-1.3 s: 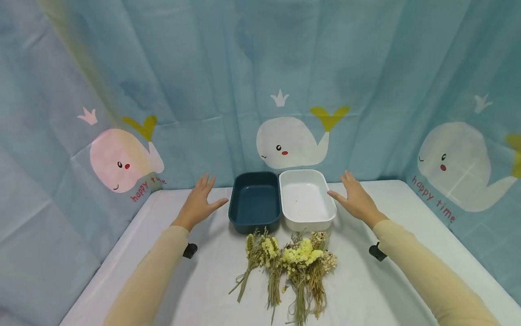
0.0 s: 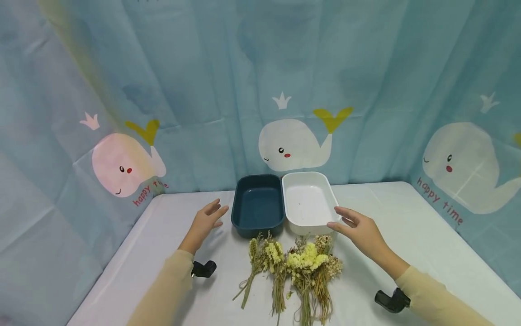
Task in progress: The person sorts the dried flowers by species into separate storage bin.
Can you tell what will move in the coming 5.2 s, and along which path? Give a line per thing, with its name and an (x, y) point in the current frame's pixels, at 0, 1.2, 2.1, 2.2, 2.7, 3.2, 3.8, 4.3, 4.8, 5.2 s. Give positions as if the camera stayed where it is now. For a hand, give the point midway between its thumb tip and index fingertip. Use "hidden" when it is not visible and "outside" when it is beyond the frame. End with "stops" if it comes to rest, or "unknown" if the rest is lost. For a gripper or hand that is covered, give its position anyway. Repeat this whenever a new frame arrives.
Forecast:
left hand: (215, 203) (225, 214) stops
right hand: (327, 217) (319, 260) (306, 294) (306, 299) (300, 303) (295, 298) (293, 295) (289, 292) (282, 288) (280, 289)

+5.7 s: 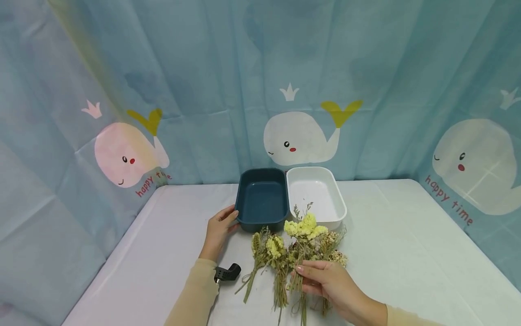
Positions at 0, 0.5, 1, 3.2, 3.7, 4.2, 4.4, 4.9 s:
bright yellow dried flower bunch: (304, 245) (309, 210) (307, 192) hidden (304, 198) stops
right hand: (289, 269) (296, 230) (298, 208) unknown

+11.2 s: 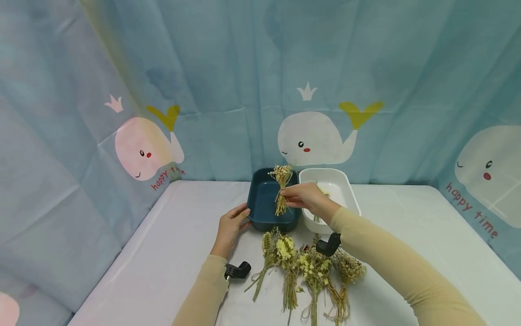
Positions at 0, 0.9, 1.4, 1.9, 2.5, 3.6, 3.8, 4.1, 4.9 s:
beige dried flower bunch: (282, 187) (269, 194) (270, 200) (272, 202) stops
right hand: (275, 193) (260, 200) (260, 208) (265, 205) (278, 201) (317, 277) (317, 287) (314, 299) (304, 310)

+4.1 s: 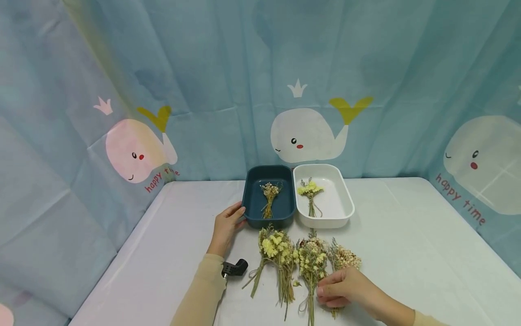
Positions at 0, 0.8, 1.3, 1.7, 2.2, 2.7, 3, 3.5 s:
pale yellow and green dried flower bunch: (312, 273) (311, 274) (310, 272) (312, 269) (312, 251) (314, 213) (313, 198) (313, 185)
right hand: (310, 293) (300, 305) (298, 306) (302, 304) (305, 278) (307, 235) (309, 214) (308, 196)

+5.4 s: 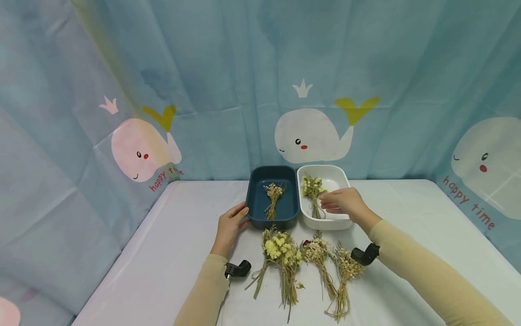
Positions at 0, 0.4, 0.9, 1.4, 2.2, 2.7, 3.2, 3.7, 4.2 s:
slim yellow dried flower bunch: (290, 271) (290, 271) (290, 271) (290, 271) (290, 271) (290, 270) (291, 270) (296, 265) (306, 256)
right hand: (315, 199) (325, 221) (319, 242) (306, 257) (289, 275) (283, 274) (284, 274) (290, 268) (298, 259)

